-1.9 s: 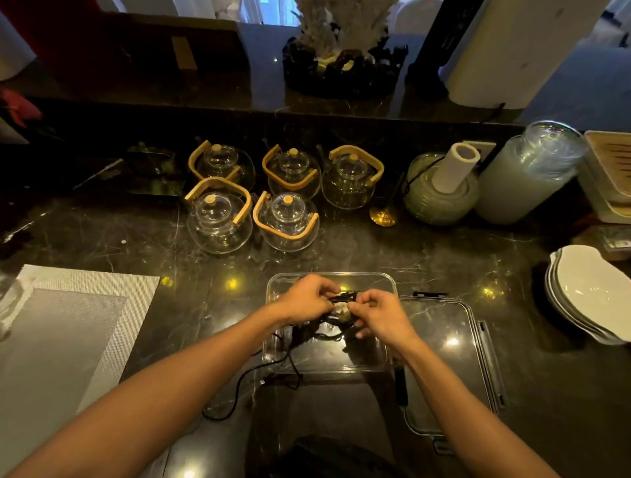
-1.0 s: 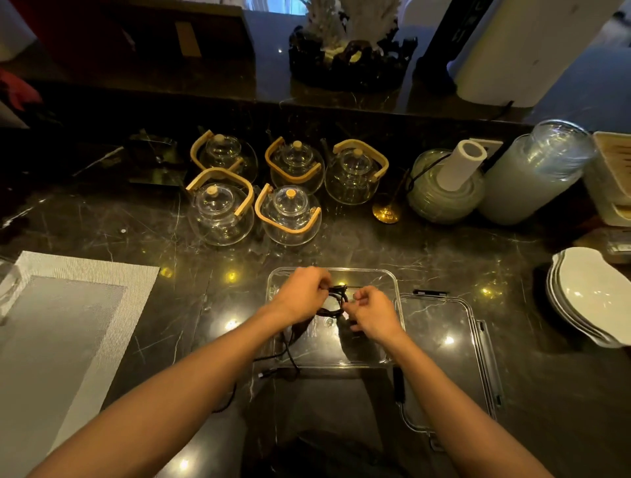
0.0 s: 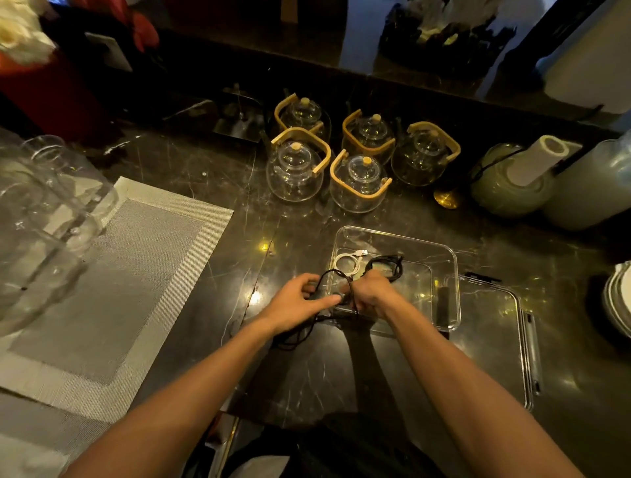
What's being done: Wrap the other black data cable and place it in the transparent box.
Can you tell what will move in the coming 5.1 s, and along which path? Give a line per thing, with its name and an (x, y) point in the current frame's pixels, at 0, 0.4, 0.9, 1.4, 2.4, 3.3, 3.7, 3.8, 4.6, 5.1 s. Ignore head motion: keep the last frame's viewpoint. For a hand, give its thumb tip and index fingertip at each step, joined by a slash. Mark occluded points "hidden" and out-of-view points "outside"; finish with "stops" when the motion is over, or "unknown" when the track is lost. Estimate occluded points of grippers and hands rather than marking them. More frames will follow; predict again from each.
black data cable: (314, 310) (335, 314) (344, 313) (352, 302) (323, 219) (369, 220) (399, 226) (401, 234) (375, 236) (371, 240)
left hand: (339, 303)/(322, 280) (334, 311)/(325, 301) (342, 288)/(335, 303) (367, 273)/(366, 301) (319, 209)/(321, 188) (371, 136)/(390, 141) (424, 158)/(445, 170) (429, 164)/(452, 177) (384, 138)/(428, 158) (408, 195)/(432, 252)
right hand: (342, 293)/(350, 300) (356, 263)/(358, 266) (372, 238)/(369, 241) (378, 244)/(356, 261) (353, 152)/(331, 175) (382, 224)/(372, 262) (387, 280)/(379, 273) (392, 274)/(388, 254) (378, 247)/(386, 283) (404, 212)/(419, 232)

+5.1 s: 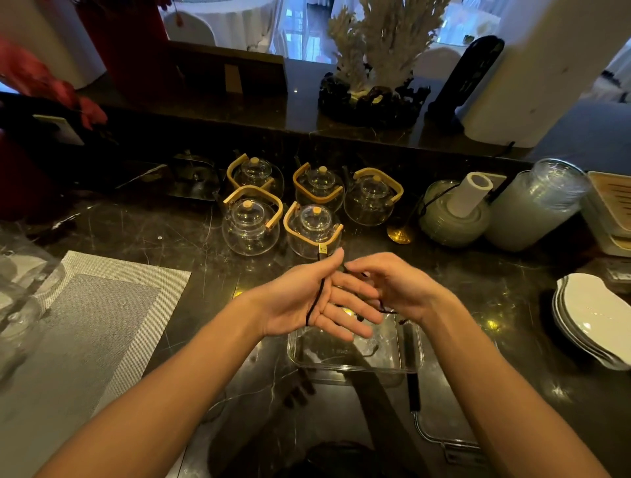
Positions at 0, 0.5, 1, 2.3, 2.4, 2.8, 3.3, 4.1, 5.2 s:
black data cable: (319, 294) (323, 272) (324, 263) (320, 269) (323, 276) (322, 286) (323, 269) (327, 288) (328, 290)
left hand: (343, 251)/(375, 301) (335, 234)/(363, 268) (323, 197)/(357, 200) (324, 219)/(357, 223) (335, 230)/(371, 240) (337, 254)/(359, 285) (324, 226)/(337, 236) (350, 250)/(345, 273) (340, 244)/(326, 274)
right hand: (345, 265)/(359, 284) (341, 255)/(340, 278) (336, 296)/(362, 324) (335, 298)/(363, 318) (343, 281)/(364, 296) (349, 249)/(345, 269) (329, 293)/(329, 299) (335, 289)/(332, 294) (344, 290)/(344, 307)

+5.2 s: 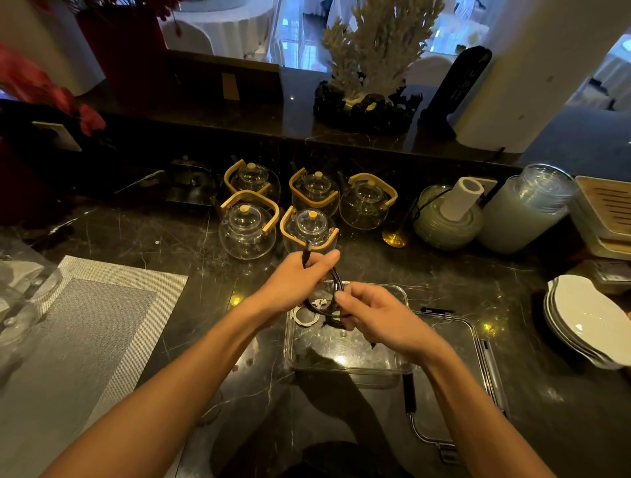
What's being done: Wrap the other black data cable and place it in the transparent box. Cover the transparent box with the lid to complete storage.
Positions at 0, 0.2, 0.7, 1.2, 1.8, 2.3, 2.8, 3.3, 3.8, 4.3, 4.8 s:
black data cable: (323, 291) (317, 268) (326, 262) (339, 271) (334, 283) (337, 285) (332, 290) (338, 297) (347, 315) (345, 348) (345, 352)
left hand: (335, 246)/(321, 276) (312, 229)/(309, 259) (310, 220)/(315, 252) (331, 226)/(334, 262) (337, 250)/(331, 279) (338, 245)/(326, 280) (337, 253)/(322, 278) (346, 263)/(332, 290) (355, 302)/(349, 306) (339, 346)/(332, 341) (338, 343)/(320, 339)
right hand: (338, 291)/(339, 308) (358, 295)/(351, 294) (390, 270)/(378, 266) (345, 286)/(331, 286) (339, 278)/(338, 269) (368, 264)/(355, 265) (342, 291)/(336, 289) (350, 273)/(349, 284) (363, 312)/(362, 305) (355, 342)/(353, 340) (355, 334)/(356, 339)

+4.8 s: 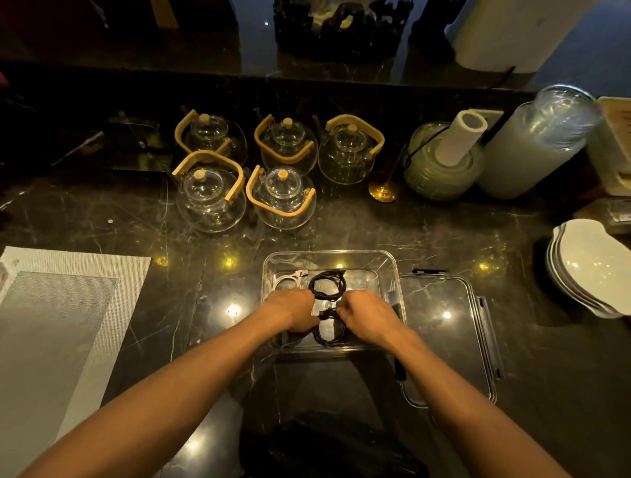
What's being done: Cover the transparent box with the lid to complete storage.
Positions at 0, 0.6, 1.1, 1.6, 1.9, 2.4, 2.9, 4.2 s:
transparent lid with black clips: (446, 340) (446, 340) (441, 341) (464, 355) (512, 360) (566, 338) (386, 273) (333, 299)
left hand: (322, 318)/(303, 314) (427, 345)/(429, 328) (409, 374)/(420, 361) (431, 388)/(441, 394) (515, 381)/(522, 373) (459, 300)/(425, 241) (305, 268)/(304, 270) (267, 295)/(264, 301)
right hand: (340, 306)/(342, 311) (451, 333)/(462, 309) (441, 424)/(450, 392) (468, 435)/(478, 405) (546, 421)/(551, 405) outside (484, 254)/(471, 259) (401, 280)/(397, 293)

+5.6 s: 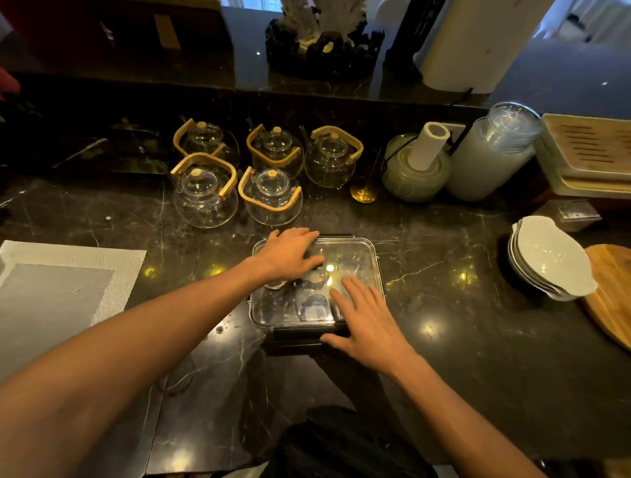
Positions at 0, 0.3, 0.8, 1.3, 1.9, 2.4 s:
transparent lid with black clips: (317, 282) (317, 282) (317, 282) (317, 282) (312, 265) (311, 262)
left hand: (324, 257)/(317, 229) (327, 259)/(318, 231) (327, 258)/(319, 232) (327, 258)/(319, 231) (322, 250)/(316, 222) (290, 283)/(280, 248)
right hand: (325, 335)/(333, 285) (330, 333)/(333, 289) (330, 334)/(335, 290) (333, 337)/(337, 293) (325, 314)/(329, 274) (331, 292)/(345, 255)

